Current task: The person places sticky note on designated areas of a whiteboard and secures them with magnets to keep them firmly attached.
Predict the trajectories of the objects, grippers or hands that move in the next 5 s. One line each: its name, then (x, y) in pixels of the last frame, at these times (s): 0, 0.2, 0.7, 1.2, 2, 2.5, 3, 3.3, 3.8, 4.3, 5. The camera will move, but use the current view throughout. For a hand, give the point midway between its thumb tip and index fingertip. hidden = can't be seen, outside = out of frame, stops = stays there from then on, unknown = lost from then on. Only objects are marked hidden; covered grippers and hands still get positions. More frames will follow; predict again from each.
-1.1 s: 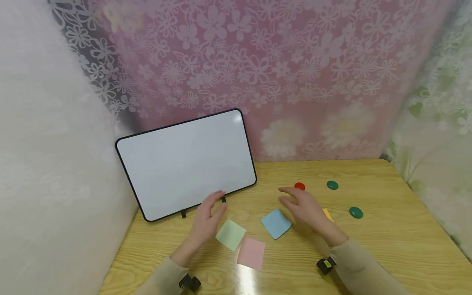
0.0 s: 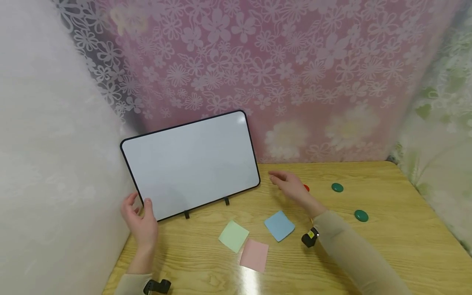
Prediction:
black-framed whiteboard: (192, 166) (192, 166) (192, 166) (192, 166) (193, 166) (194, 166) (199, 166) (204, 165) (215, 163) (224, 160) (235, 158)
left hand: (148, 196) (146, 197) (146, 201) (147, 202) (150, 204) (150, 204) (154, 202) (159, 200) (168, 194) (176, 188) (185, 182)
right hand: (274, 175) (272, 171) (265, 166) (262, 163) (262, 166) (263, 167) (267, 167) (273, 168) (283, 171) (291, 173) (300, 175)

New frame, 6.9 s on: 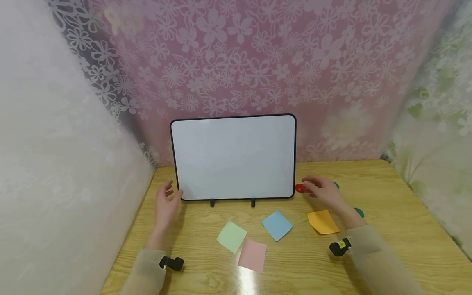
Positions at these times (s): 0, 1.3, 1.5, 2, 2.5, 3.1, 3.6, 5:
orange sticky note: (323, 222) (323, 222) (323, 222) (323, 222) (330, 218) (330, 218) (332, 216) (322, 209)
left hand: (183, 185) (294, 217) (307, 219) (313, 211) (314, 216) (314, 216) (314, 215) (308, 208)
right hand: (308, 180) (341, 182) (338, 183) stops

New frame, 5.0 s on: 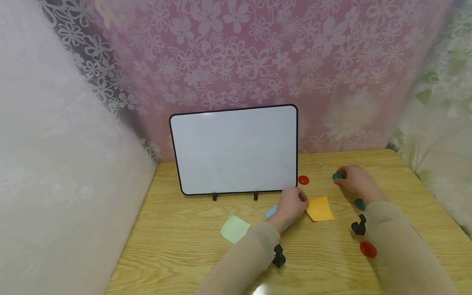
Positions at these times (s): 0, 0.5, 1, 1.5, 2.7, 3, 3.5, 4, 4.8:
orange sticky note: (319, 209) (314, 209) (304, 207) (294, 207) (261, 203) (253, 199) (244, 193) (231, 187) (216, 177)
round green magnet: (338, 176) (337, 176) (334, 178) (331, 178) (314, 177) (309, 176) (298, 176) (285, 174) (264, 165)
left hand: (311, 202) (308, 200) (300, 197) (289, 197) (258, 194) (249, 190) (240, 185) (228, 180) (212, 169)
right hand: (340, 176) (340, 176) (336, 177) (333, 176) (316, 176) (311, 176) (300, 176) (288, 176) (267, 167)

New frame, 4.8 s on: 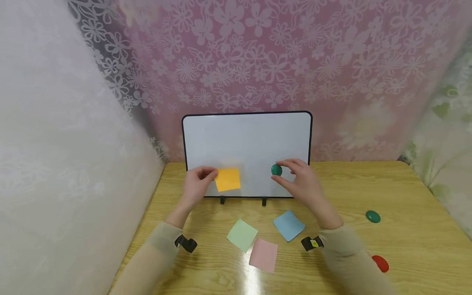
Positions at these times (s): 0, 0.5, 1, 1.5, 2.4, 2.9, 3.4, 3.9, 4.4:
orange sticky note: (228, 179) (221, 168) (218, 158) (213, 150) (210, 143) stops
round green magnet: (277, 170) (258, 167) (241, 161) (231, 150) (219, 136) (214, 135) stops
left hand: (223, 172) (216, 161) (213, 151) (209, 142) (207, 133) stops
right hand: (279, 172) (261, 168) (244, 163) (234, 152) (222, 138) (218, 136) stops

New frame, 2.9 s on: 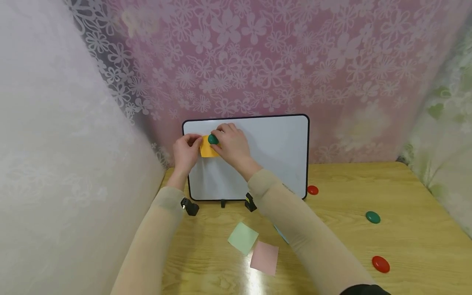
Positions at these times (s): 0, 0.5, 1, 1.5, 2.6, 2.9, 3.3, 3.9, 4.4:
left hand: (206, 137) (207, 137) (207, 138) (207, 138) (205, 140) (205, 145) (211, 156) (225, 175) (235, 191)
right hand: (217, 140) (216, 140) (215, 139) (214, 139) (223, 146) (227, 150) (237, 157) (246, 169) (254, 179)

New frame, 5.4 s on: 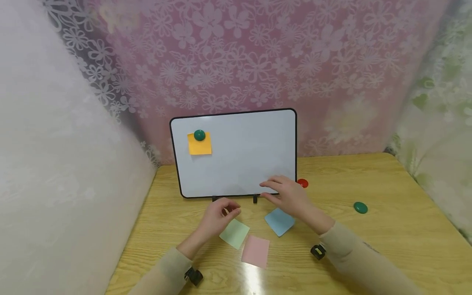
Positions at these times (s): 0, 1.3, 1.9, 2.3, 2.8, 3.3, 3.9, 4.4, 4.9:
round red magnet: (368, 256) (368, 256) (368, 256) (368, 256) (367, 253) (366, 250) (364, 247) (364, 247) (361, 245)
left hand: (245, 209) (259, 232) (258, 237) (257, 239) (256, 240) (254, 239) (253, 238) (253, 235) (253, 234)
right hand: (266, 192) (322, 219) (354, 242) (364, 247) (369, 252) (370, 250) (367, 248) (367, 247) (363, 246)

